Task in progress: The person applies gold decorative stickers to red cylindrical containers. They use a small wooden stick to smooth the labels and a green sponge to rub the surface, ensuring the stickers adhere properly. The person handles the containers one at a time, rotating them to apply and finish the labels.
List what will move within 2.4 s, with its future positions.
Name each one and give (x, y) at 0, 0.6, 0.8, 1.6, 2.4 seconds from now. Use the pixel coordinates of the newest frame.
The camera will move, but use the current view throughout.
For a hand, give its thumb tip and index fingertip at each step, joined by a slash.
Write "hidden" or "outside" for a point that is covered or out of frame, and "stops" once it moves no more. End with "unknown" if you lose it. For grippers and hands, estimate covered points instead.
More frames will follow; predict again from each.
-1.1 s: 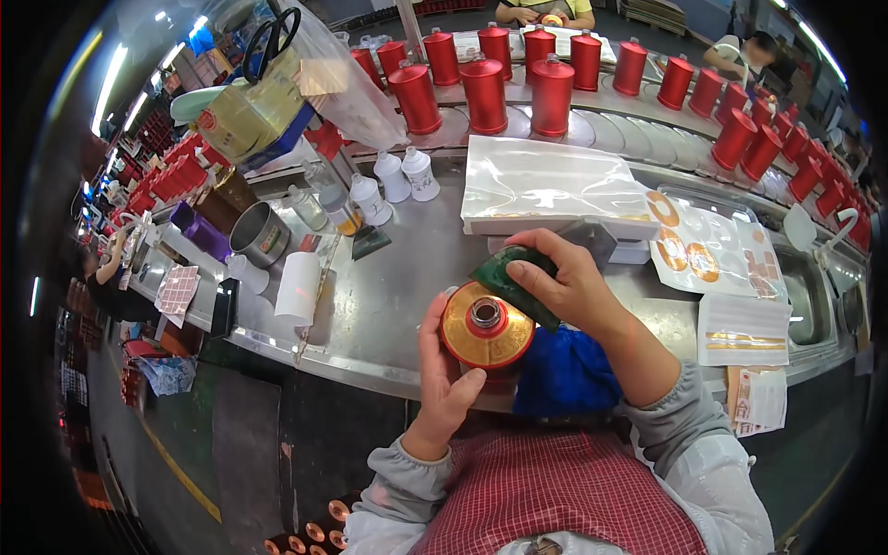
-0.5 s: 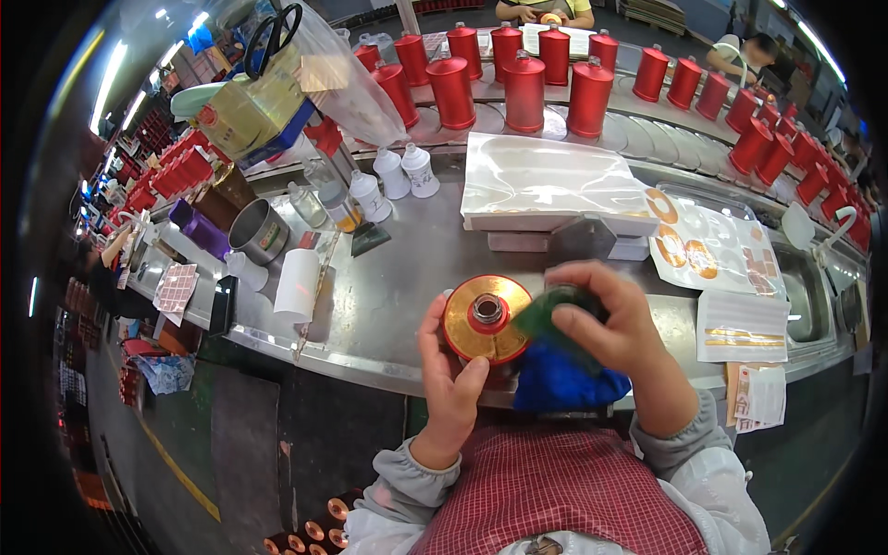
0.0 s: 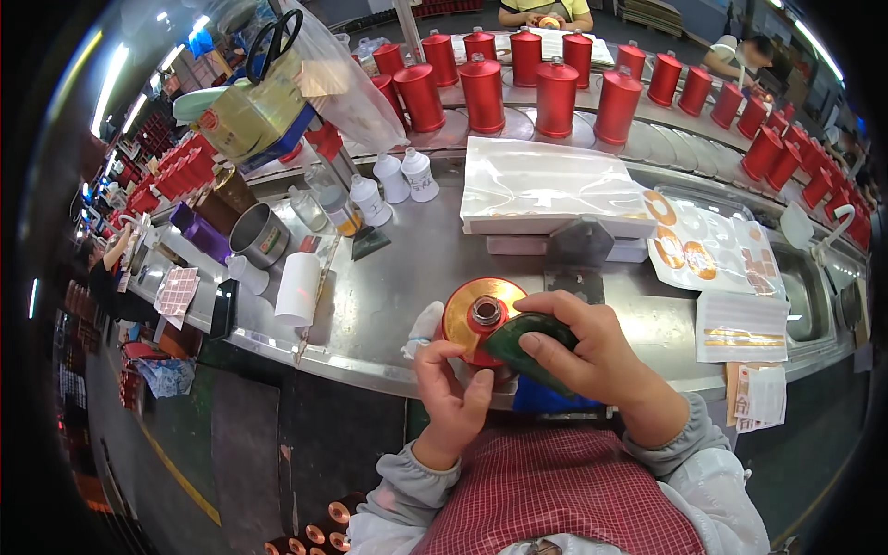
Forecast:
flat dark green smoothing pad: (531, 348) hidden hidden (552, 286) (518, 237)
left hand: (479, 368)/(455, 346) (481, 359)/(456, 324) (484, 358)/(455, 322) (514, 372)/(437, 308) (506, 362)/(441, 286)
right hand: (531, 341)/(528, 302) (547, 336)/(522, 302) (548, 338)/(521, 304) (548, 291)/(547, 254) (506, 242)/(503, 212)

